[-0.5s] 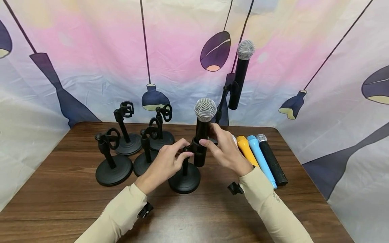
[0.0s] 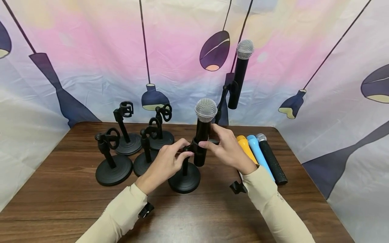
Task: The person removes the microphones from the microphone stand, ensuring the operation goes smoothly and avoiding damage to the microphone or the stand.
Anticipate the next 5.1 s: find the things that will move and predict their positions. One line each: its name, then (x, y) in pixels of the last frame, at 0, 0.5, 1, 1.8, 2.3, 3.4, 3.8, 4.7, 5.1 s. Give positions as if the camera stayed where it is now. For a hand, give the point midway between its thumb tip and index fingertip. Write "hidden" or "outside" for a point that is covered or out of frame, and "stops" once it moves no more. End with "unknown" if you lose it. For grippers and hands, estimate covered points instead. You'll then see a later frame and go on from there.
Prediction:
black microphone with silver head: (203, 130) (202, 129) (202, 127) (202, 126) (202, 125) (202, 123) (202, 123) stops

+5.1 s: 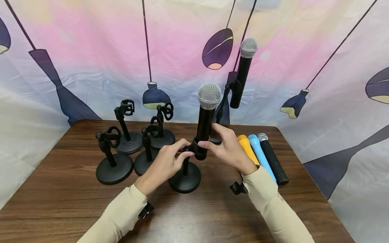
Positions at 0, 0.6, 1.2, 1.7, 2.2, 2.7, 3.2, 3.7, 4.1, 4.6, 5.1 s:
black microphone with silver head: (205, 119) (205, 117) (206, 114) (206, 114) (207, 113) (207, 110) (207, 111) (207, 108) (207, 109) (208, 104) (209, 101)

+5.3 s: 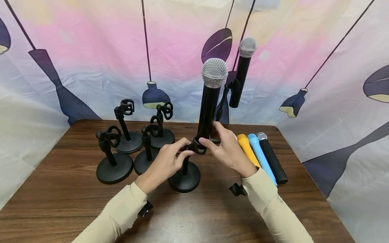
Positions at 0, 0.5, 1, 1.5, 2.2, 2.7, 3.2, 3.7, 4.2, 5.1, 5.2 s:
black microphone with silver head: (209, 100) (209, 98) (210, 94) (211, 89) (227, 83) (229, 114) (230, 137) (233, 154) (234, 159) stops
short black microphone stand: (185, 167) (185, 167) (185, 167) (184, 167) (185, 167) (186, 159) (187, 150) (188, 145) (188, 138) (189, 132) (189, 131)
left hand: (189, 151) (188, 151) (188, 151) (189, 150) (188, 149) (189, 141) (189, 132) (189, 126) (189, 119) (190, 111) (190, 111)
right hand: (197, 132) (197, 131) (198, 129) (199, 126) (214, 119) (224, 138) (229, 157) (232, 173) (234, 181) (237, 182) (237, 182)

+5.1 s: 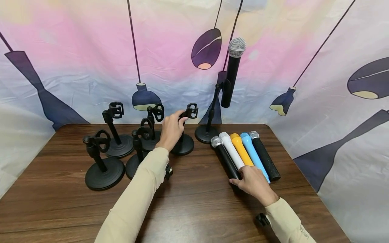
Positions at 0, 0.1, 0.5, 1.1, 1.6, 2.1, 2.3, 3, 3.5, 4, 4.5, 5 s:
black microphone with silver head: (227, 161) (227, 161) (229, 161) (231, 159) (231, 160) (234, 161) (234, 161) (236, 163) (240, 166) (241, 169) stops
black microphone with silver head: (232, 72) (232, 72) (232, 72) (232, 72) (232, 72) (232, 72) (232, 72) (233, 75) (234, 78) (236, 82) (232, 86) (227, 89)
tall black microphone stand: (212, 111) (212, 111) (212, 111) (212, 111) (212, 111) (214, 111) (214, 110) (213, 114) (214, 118) (215, 124) (211, 130) (207, 135)
left hand: (181, 113) (181, 112) (181, 111) (179, 116) (201, 129) (206, 112) (207, 111) (208, 114) (210, 118) (210, 125) (206, 134) (201, 140)
right hand: (231, 182) (231, 182) (232, 181) (233, 179) (226, 165) (215, 158) (214, 158) (215, 160) (217, 160) (218, 158) (219, 153) (217, 143)

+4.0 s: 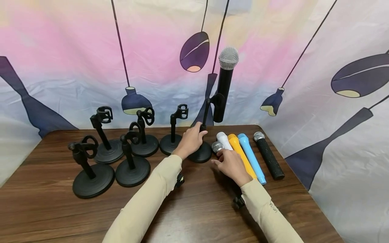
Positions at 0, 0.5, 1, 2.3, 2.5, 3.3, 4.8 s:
black microphone with silver head: (224, 84) (220, 88) (215, 91) (194, 97) (192, 99) (192, 98) (195, 91)
tall black microphone stand: (204, 126) (200, 132) (194, 137) (176, 149) stops
left hand: (201, 127) (197, 136) (191, 142) (173, 155) (171, 156) (172, 120) (178, 118)
right hand: (210, 160) (210, 155) (208, 145) (188, 111) (187, 112) (185, 110) (187, 103)

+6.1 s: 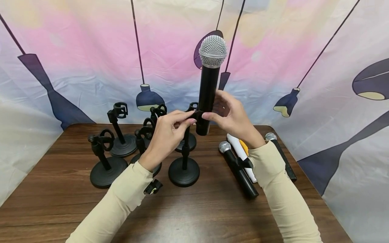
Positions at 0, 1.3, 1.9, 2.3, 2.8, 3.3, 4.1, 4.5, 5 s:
black microphone with silver head: (208, 84) (211, 76) (215, 72) (219, 68) (233, 61) (250, 56) (222, 110) (214, 136) (216, 153)
left hand: (191, 115) (191, 115) (191, 115) (192, 116) (193, 116) (193, 115) (188, 117) (184, 132) (183, 148)
right hand: (200, 102) (201, 97) (205, 94) (208, 92) (216, 82) (227, 77) (214, 121) (210, 143) (213, 162)

